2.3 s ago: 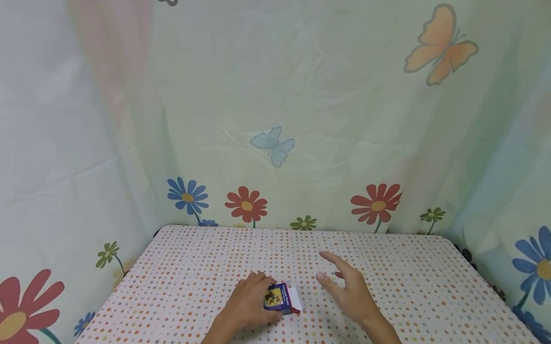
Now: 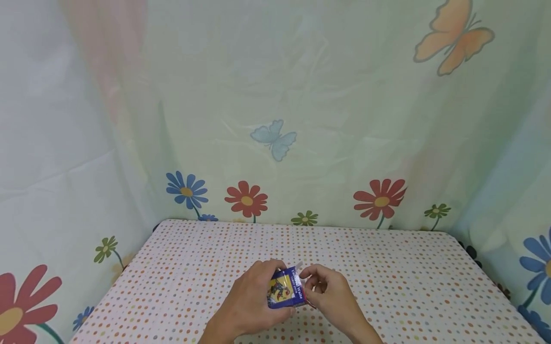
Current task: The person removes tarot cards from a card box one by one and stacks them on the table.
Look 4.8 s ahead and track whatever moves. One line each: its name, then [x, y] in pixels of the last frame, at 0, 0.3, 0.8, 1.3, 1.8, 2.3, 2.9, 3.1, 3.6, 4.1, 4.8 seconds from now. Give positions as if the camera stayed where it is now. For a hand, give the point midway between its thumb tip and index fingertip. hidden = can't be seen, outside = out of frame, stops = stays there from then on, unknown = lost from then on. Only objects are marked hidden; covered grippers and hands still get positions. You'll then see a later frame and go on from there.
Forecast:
purple tarot card box: [283, 289] [282, 287] [280, 285] [280, 284] [276, 282] [273, 280] [272, 278] [271, 278] [272, 278] [275, 283] [280, 290]
tarot card with red figure: hidden hidden [296, 277] [299, 275] [299, 276] [299, 276] [299, 274] [300, 274] [303, 272] [307, 273] [310, 281]
left hand: [303, 289] [303, 286] [301, 283] [300, 283] [298, 279] [294, 278] [292, 276] [291, 275] [292, 276] [296, 282] [301, 289]
right hand: [314, 284] [313, 282] [312, 280] [312, 278] [315, 277] [318, 274] [323, 271] [324, 271] [329, 266] [335, 262] [336, 261]

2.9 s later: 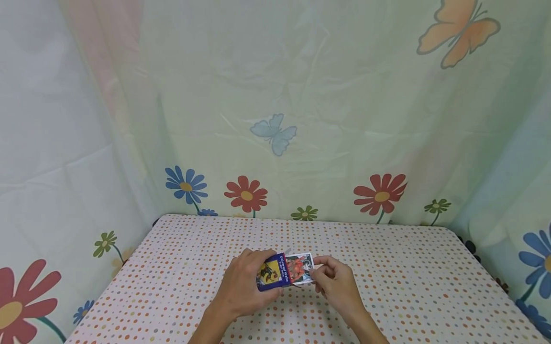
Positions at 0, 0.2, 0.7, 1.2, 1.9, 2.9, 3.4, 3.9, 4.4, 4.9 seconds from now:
purple tarot card box: [271, 272] [270, 272] [271, 272] [274, 277] [279, 284] [273, 276] stops
tarot card with red figure: [299, 269] [300, 268] [302, 267] [306, 267] [309, 275] [302, 265] [304, 266] [309, 266] [312, 268] [314, 271]
left hand: [292, 270] [291, 269] [292, 270] [295, 277] [301, 283] [295, 275] stops
right hand: [322, 265] [324, 266] [329, 261] [335, 257] [335, 256] [323, 257] [325, 258] [331, 257] [334, 257] [335, 259]

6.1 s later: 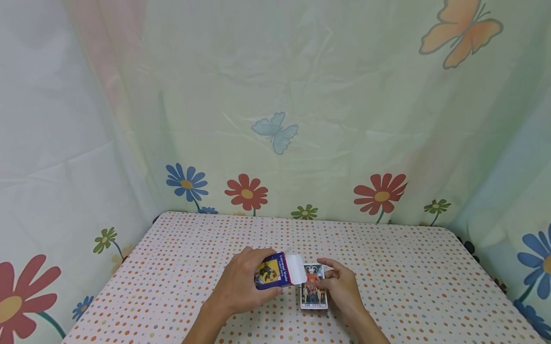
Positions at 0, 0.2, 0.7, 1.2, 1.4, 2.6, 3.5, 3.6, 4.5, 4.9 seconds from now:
right hand: [330, 272] [329, 274] [330, 275] [330, 276] [330, 277] [341, 263] [339, 252] [337, 253] [322, 260] [317, 263]

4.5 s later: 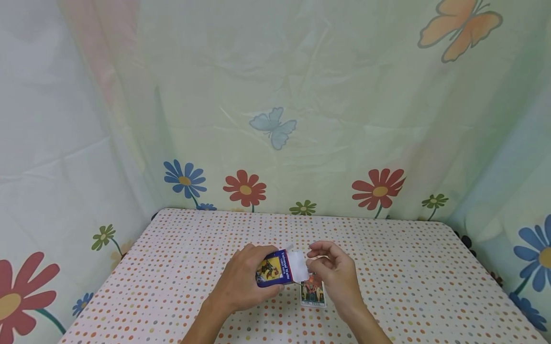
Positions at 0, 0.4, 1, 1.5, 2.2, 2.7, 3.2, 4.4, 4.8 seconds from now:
right hand: [321, 255] [316, 258] [311, 259] [306, 262] [304, 263] [302, 264] [303, 263] [306, 272] [304, 273]

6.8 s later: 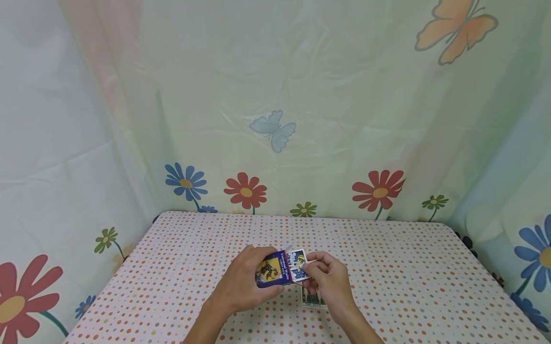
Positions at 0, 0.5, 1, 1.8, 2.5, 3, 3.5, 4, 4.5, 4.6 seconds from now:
blue and white tarot card: [296, 266] [298, 264] [300, 263] [302, 261] stops
right hand: [317, 262] [320, 258] [324, 256] [328, 252] [332, 250] [338, 247] [339, 245] [330, 247] [323, 251] [323, 250]

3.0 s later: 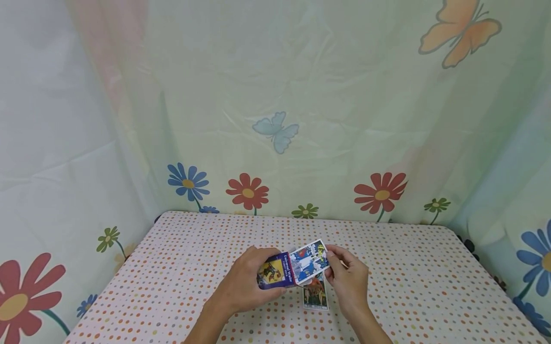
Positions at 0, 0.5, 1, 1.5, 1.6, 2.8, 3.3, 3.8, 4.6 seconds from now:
blue and white tarot card: [308, 262] [310, 264] [309, 264] [307, 262] [307, 262] [311, 262] [313, 262] [318, 261] [323, 265]
right hand: [339, 249] [340, 247] [331, 249] [324, 252] [324, 252] [332, 251] [336, 250] [342, 249] [345, 252]

